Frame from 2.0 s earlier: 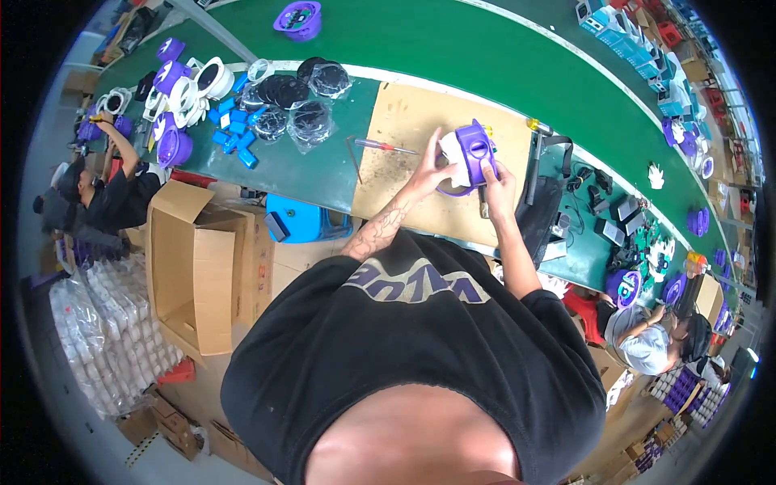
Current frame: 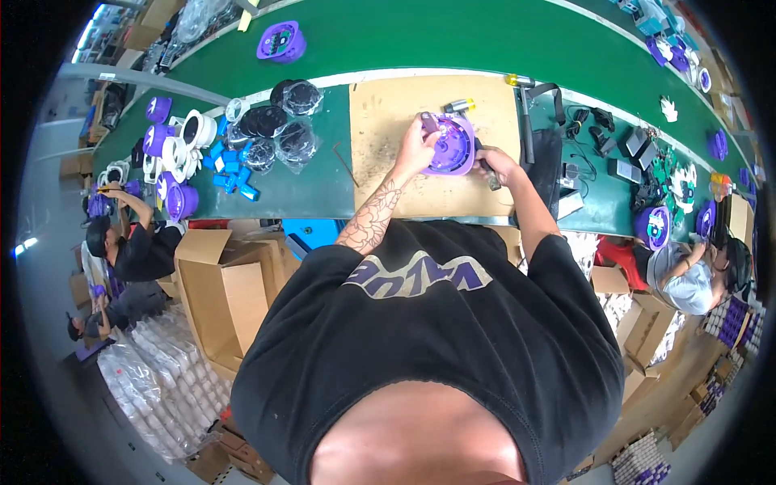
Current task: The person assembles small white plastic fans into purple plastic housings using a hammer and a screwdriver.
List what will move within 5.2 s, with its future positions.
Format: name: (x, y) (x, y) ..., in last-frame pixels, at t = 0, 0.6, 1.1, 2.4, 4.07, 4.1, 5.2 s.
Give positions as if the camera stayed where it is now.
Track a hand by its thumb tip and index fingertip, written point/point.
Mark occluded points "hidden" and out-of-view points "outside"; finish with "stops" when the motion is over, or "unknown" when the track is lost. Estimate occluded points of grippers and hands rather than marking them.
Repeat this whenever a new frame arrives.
yellow-faced mallet: (480, 150) (518, 149) (518, 138) (532, 135) (498, 160) stops
red-handled screwdriver: (432, 127) (446, 134) (443, 133) (449, 138) (403, 138) stops
purple plastic housing: (447, 144) (445, 144) (445, 144) (445, 144) (473, 136) (474, 136) (463, 156)
white plastic fan: hidden hidden hidden hidden (453, 150) (453, 149) (381, 159)
left hand: (437, 134)/(434, 120) (449, 145)/(448, 133) (447, 142)/(445, 131) (447, 145)/(446, 131) (451, 178)/(425, 131) (458, 174)/(428, 128) (358, 156)/(355, 147)
right hand: (475, 156)/(476, 158) (518, 173)/(519, 184) (518, 178)/(530, 181) (526, 179)/(539, 181) (475, 144)/(481, 137) (476, 145)/(481, 139) (470, 166)/(487, 154)

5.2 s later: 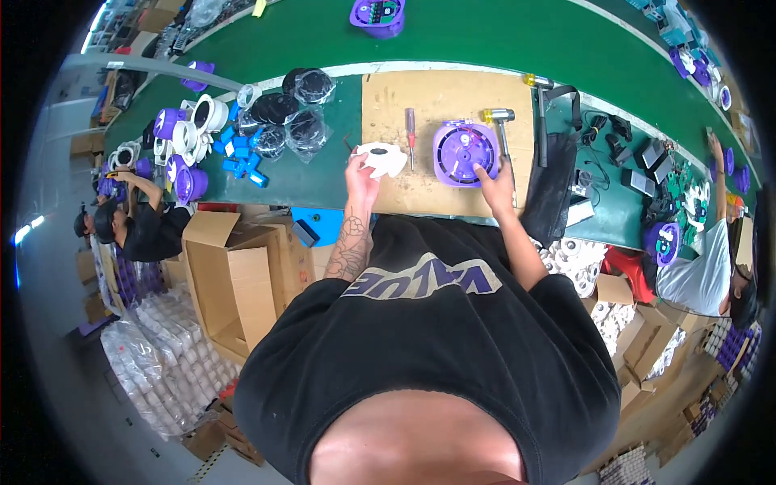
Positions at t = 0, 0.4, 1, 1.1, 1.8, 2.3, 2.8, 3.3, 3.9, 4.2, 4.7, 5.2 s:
red-handled screwdriver: (411, 136) (411, 136) (411, 136) (411, 136) (411, 136) (411, 136) (381, 157) (360, 139) (404, 142) (428, 92) (432, 94) (447, 108)
purple plastic housing: (466, 154) (449, 121) outside (557, 51) stops
purple plastic housing: (378, 15) (378, 15) (378, 15) (378, 15) (395, 35) (451, 124) (447, 115) stops
white plastic fan: (382, 159) (327, 39) (401, 27) stops
green circuit board: (383, 11) (383, 11) (383, 11) (383, 11) (402, 37) (458, 131) (458, 118) (406, 122) (422, 75) (454, 78) stops
left hand: (360, 155)/(357, 146) (336, 93)/(330, 88) (339, 49)/(323, 46) (341, 34)/(332, 33) (382, 56)/(382, 52) (415, 151)/(405, 130) (387, 167)/(386, 156) (362, 146)/(364, 127) (401, 138)/(408, 131) (429, 98)/(424, 89) (438, 101)/(434, 88) (453, 112)/(449, 100)
right hand: (472, 165)/(489, 154) (466, 158)/(467, 153) (470, 43)/(461, 54) (437, 46)/(432, 64) (421, 53)/(425, 49) (469, 145)/(485, 137) (456, 128)/(477, 106) (413, 108)/(419, 79) (430, 87)/(441, 60) (487, 114)/(507, 106) (487, 161)/(489, 159) (509, 166)/(512, 169)

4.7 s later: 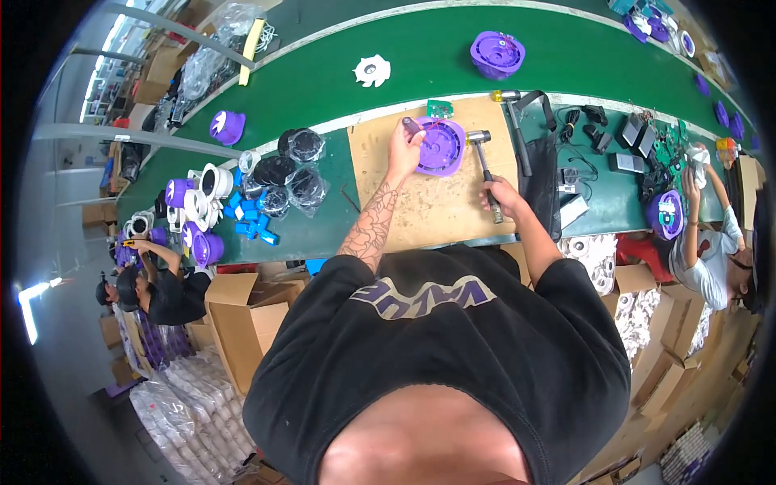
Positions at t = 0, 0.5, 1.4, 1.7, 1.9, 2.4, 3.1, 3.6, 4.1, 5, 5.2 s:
yellow-faced mallet: (486, 173) (494, 161) (485, 124) (468, 126) (465, 160) (499, 161) (483, 170) stops
red-handled screwdriver: (413, 130) (430, 138) (431, 135) (432, 131) (436, 135) (371, 159) (384, 185) stops
purple plastic housing: (438, 147) (438, 147) (438, 147) (438, 147) (438, 147) (438, 147) (438, 166) (450, 181) (463, 164) (449, 169) (441, 138)
white plastic fan: hidden hidden hidden hidden hidden hidden hidden (442, 189) (405, 197) (367, 137) (361, 107)
green circuit board: (439, 109) (439, 109) (439, 109) (439, 109) (439, 109) (439, 109) hidden hidden hidden (447, 131) hidden
left hand: (425, 135)/(419, 124) (441, 143)/(435, 132) (439, 142)/(432, 127) (441, 143)/(434, 133) (440, 141)/(437, 127) (378, 149)/(377, 151) (450, 200)/(412, 168) (442, 186)/(421, 162) (392, 188)/(386, 176) (338, 128)/(352, 128) (331, 96)/(347, 96)
right hand: (482, 183)/(484, 182) (500, 183)/(504, 186) (494, 157)/(508, 158) (490, 165)/(504, 164) (486, 174)/(498, 173) (502, 183)/(513, 170) (439, 197)/(443, 166) (452, 194)/(454, 179) (460, 185)/(469, 169) (456, 175)/(456, 171) (449, 143)/(448, 140)

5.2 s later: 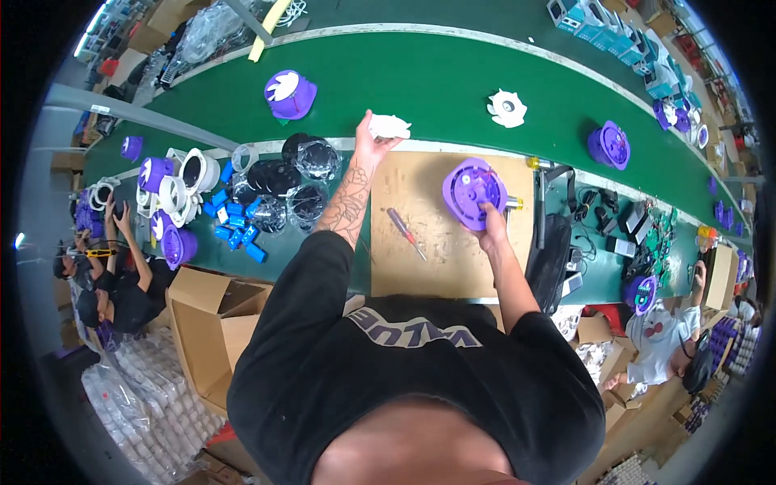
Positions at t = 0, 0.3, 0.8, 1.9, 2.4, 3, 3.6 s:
red-handled screwdriver: (405, 232) (405, 232) (405, 232) (395, 230) (397, 248) (425, 209) (432, 211)
purple plastic housing: (474, 194) (481, 118) (504, 102) stops
purple plastic housing: (290, 96) (290, 96) (314, 88) (445, 234) (444, 223) stops
white plastic fan: (389, 126) (423, 82) stops
white plastic fan: (283, 86) (283, 86) (306, 77) hidden hidden hidden hidden
green circuit board: hidden hidden (307, 115) (462, 209) (443, 186) hidden hidden
left hand: (369, 111)/(383, 114) (373, 106)/(380, 120) (274, 88)/(286, 93) (389, 215)/(380, 205) (378, 229)/(378, 215) (426, 206)/(420, 191) (434, 210)/(433, 196)
right hand: (482, 202)/(478, 195) (487, 124)/(483, 124) (333, 86)/(350, 92) (440, 273)/(435, 251) (438, 193)/(455, 181) (501, 216)/(498, 218) (495, 248)/(506, 241)

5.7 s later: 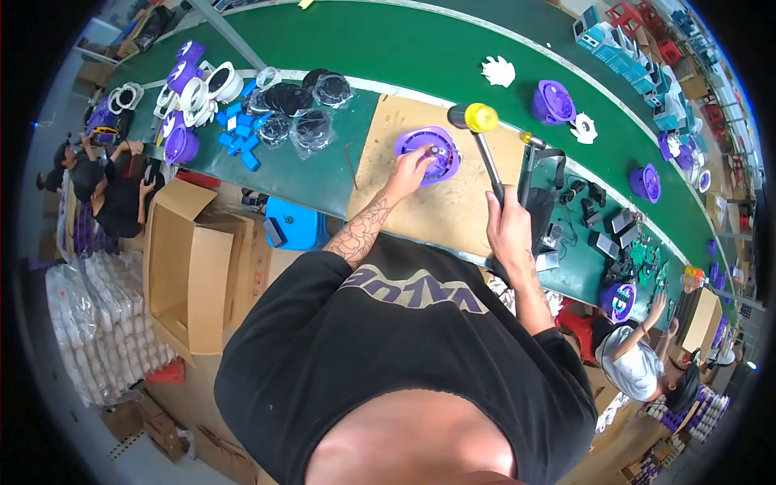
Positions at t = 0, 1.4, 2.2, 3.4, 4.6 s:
yellow-faced mallet: (491, 167) (491, 177) (480, 181) stops
red-handled screwdriver: (430, 153) (360, 154) (384, 149) stops
purple plastic housing: (427, 156) (427, 156) (447, 159) (446, 167) (467, 86)
white plastic fan: hidden hidden (430, 172) (389, 166) (410, 59)
left hand: (433, 158)/(433, 147) (362, 143)/(363, 150) (438, 193)/(420, 147) (376, 151)/(381, 141) (397, 35)/(405, 49)
right hand: (487, 197)/(495, 199) (480, 187)/(492, 183) (445, 173)/(454, 163) (432, 194)/(435, 179) (468, 94)/(471, 93)

